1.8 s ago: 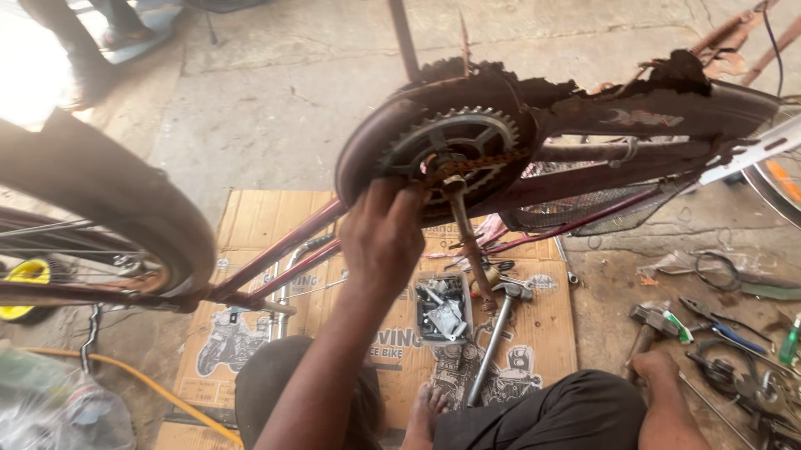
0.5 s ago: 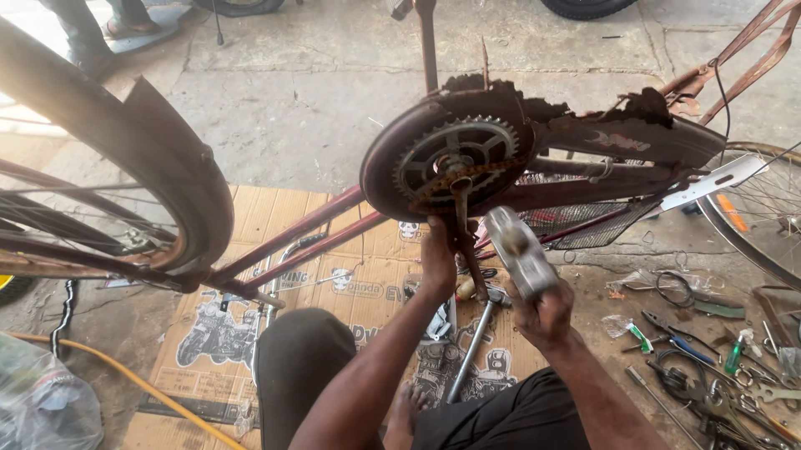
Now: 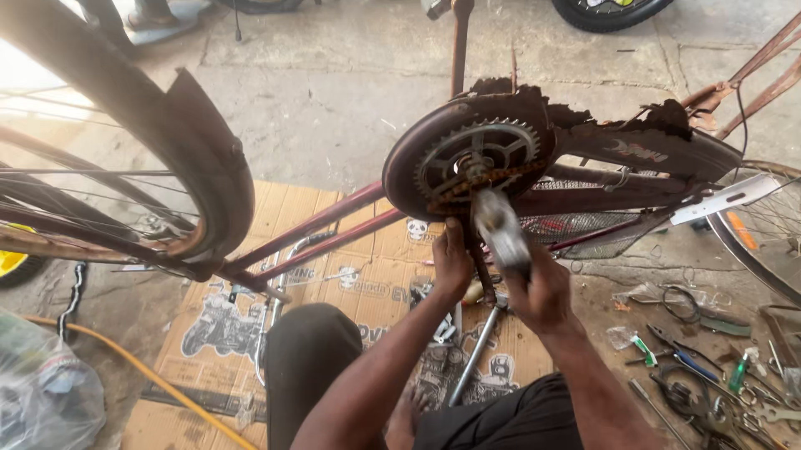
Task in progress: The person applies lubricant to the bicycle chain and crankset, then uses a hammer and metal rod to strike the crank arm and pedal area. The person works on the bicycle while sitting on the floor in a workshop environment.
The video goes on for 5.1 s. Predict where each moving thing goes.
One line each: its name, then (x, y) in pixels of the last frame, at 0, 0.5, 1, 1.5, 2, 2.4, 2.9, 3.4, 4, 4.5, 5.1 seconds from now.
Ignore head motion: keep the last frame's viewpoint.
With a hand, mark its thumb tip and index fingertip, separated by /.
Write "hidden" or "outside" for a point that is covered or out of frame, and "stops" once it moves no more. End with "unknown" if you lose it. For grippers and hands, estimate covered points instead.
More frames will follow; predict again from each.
steel hammer with wooden handle: (503, 238) (517, 240) (581, 326) (594, 246) (542, 276) (534, 298) (531, 277) (503, 250) (502, 226) (488, 231) (497, 248)
left hand: (449, 221)/(475, 234) (449, 223)/(472, 236) (471, 225)/(457, 206) (462, 220)/(458, 200) (460, 194)/(422, 160) (440, 154)/(394, 127) (440, 237)/(413, 234) (487, 251)/(476, 244) (476, 253)/(466, 248) stops
right hand: (501, 259)/(505, 243) (506, 263)/(516, 254) (543, 326)/(544, 314) (568, 288)/(564, 283) (529, 314)/(524, 306) (520, 333)/(523, 312) (514, 309)/(519, 302) (505, 261)/(512, 242) (508, 251)/(512, 238) (497, 254)/(513, 241) (494, 275)/(508, 250)

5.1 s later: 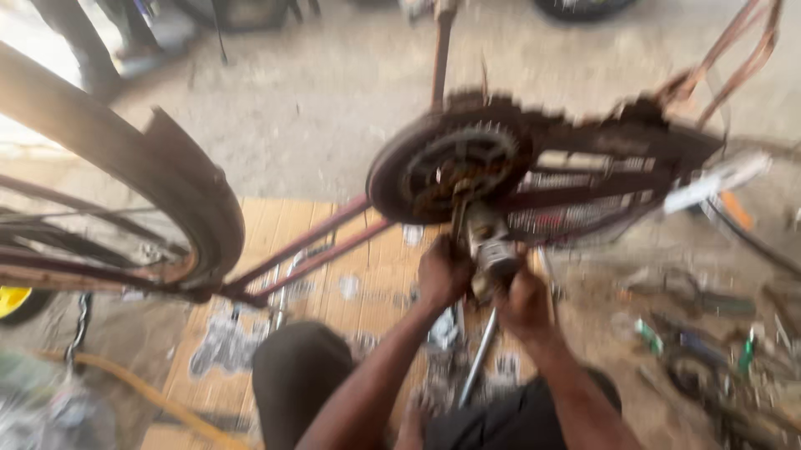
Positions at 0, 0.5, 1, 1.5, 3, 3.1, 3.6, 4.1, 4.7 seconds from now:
steel hammer with wooden handle: (492, 247) (475, 237) (480, 234) (524, 292) (516, 292) (515, 291) (511, 290) (509, 292) (606, 302)
left hand: (474, 258)/(459, 252) (471, 260)/(460, 244) (469, 253)/(456, 246) (459, 259)/(444, 244) (450, 200)/(434, 195) (454, 202)/(433, 195) (459, 185)/(425, 187) (457, 192)/(430, 181) (454, 20)/(453, 33)
right hand: (491, 275)/(503, 249) (485, 252)/(494, 243) (491, 249)/(495, 237) (503, 299)/(505, 301) (491, 301)/(497, 303) (491, 300)/(496, 301) (487, 299)/(494, 300) (487, 296)/(493, 296) (569, 327)/(569, 311)

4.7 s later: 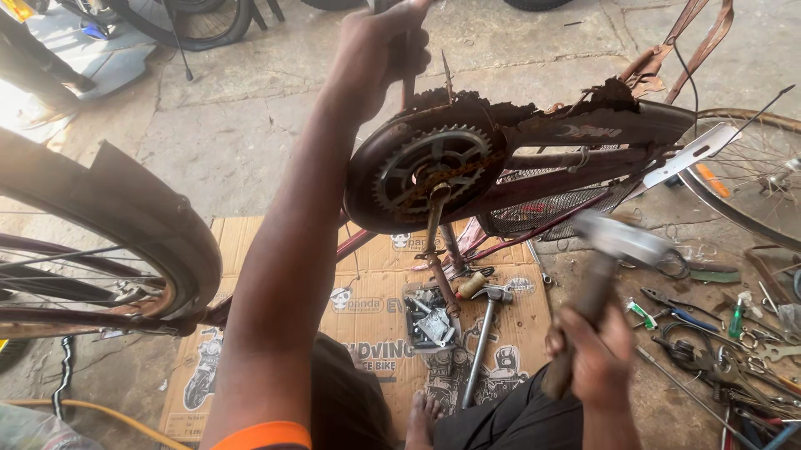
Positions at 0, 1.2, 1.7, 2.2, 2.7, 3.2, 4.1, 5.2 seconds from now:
steel hammer with wooden handle: (596, 288) outside (555, 227) (527, 229) outside (533, 266) (499, 318) (565, 321)
left hand: (415, 19)/(416, 32) (290, 112)/(316, 98) (284, 90)/(321, 76) (293, 91)/(331, 76) (285, 118)/(317, 98) (314, 52)/(349, 52) (347, 219)/(350, 223) (473, 254)/(467, 292)
right hand: (562, 316)/(561, 300) (707, 280)/(655, 269) (562, 258)/(537, 262) (544, 261)/(521, 273) outside/(760, 332) (521, 305)/(511, 309) (481, 336)/(483, 336) (531, 307)/(538, 310)

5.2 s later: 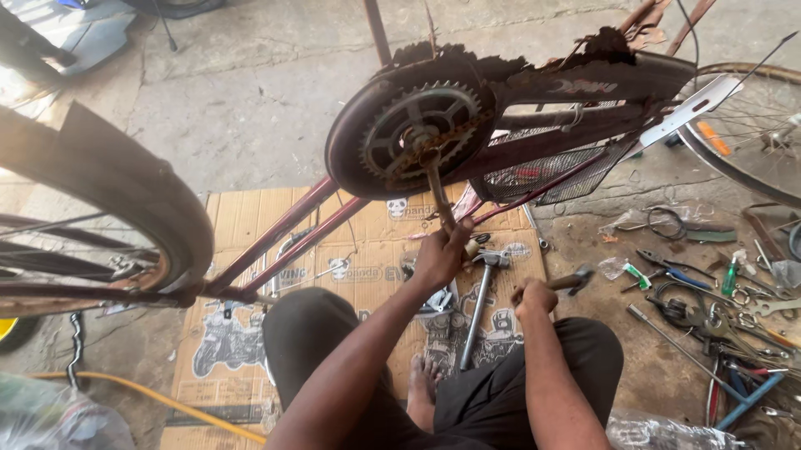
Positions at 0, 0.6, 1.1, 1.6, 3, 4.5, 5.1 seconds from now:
steel hammer with wooden handle: (561, 284) (537, 271) stops
rusty bicycle crankset (chainring, crank arms and pedals): (422, 139) (419, 143) (393, 140) (421, 140) stops
left hand: (468, 220)/(463, 258) (463, 243)/(464, 272) (459, 286)/(457, 279) (502, 301)/(513, 275) (546, 310)/(562, 282) (410, 208)/(386, 191) (342, 154)/(351, 142)
right hand: (527, 271)/(534, 274) (468, 266)/(472, 260) (476, 262)/(478, 260) (526, 261)/(523, 258) (556, 280)/(551, 277) (487, 298)/(490, 291) (484, 295)/(487, 290)

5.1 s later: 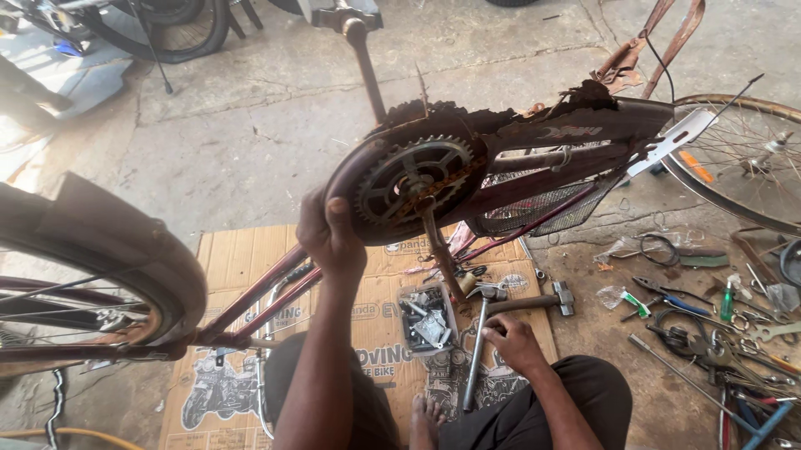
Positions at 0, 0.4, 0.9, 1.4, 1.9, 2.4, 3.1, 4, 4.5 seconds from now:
left hand: (338, 203)/(346, 188) (343, 192)/(345, 182) (340, 212)/(347, 203) (331, 210)/(340, 196) (330, 212)/(341, 198) (332, 211)/(346, 196) (276, 198)/(324, 193) (293, 193)/(337, 195) (299, 201)/(325, 201)
right hand: (485, 330)/(487, 325) (486, 330)/(490, 325) (486, 329)/(487, 325) (487, 329)/(489, 326) (488, 329)/(488, 328) (489, 326)/(488, 326) (454, 300)/(453, 291) (465, 309)/(464, 304) (459, 307)/(460, 303)

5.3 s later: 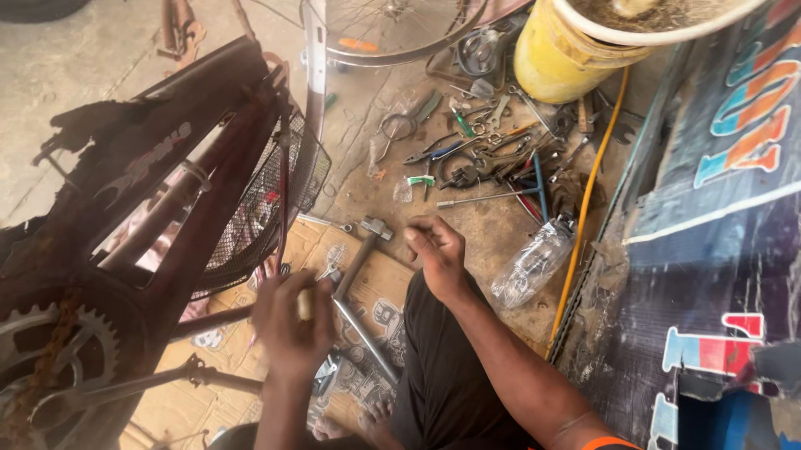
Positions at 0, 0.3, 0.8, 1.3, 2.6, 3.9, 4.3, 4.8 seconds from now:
rusty bicycle crankset (chainring, crank arms and pedals): (44, 400) (44, 400) (44, 400) (44, 400) (44, 400) (44, 400) (44, 400) (66, 396)
left hand: (322, 279)/(309, 275) (354, 253)/(344, 243) (426, 228)/(419, 210) (447, 234)/(445, 211) (412, 231)/(403, 216) (297, 332)/(278, 305) (270, 326)/(263, 328) (262, 307)/(261, 314)
right hand: (408, 235)/(406, 230) (397, 235)/(397, 231) (424, 232)/(426, 225) (643, 82)/(614, 101) (603, 42)/(590, 50) (308, 281)/(299, 271) (306, 302)/(300, 296) (294, 323)/(289, 318)

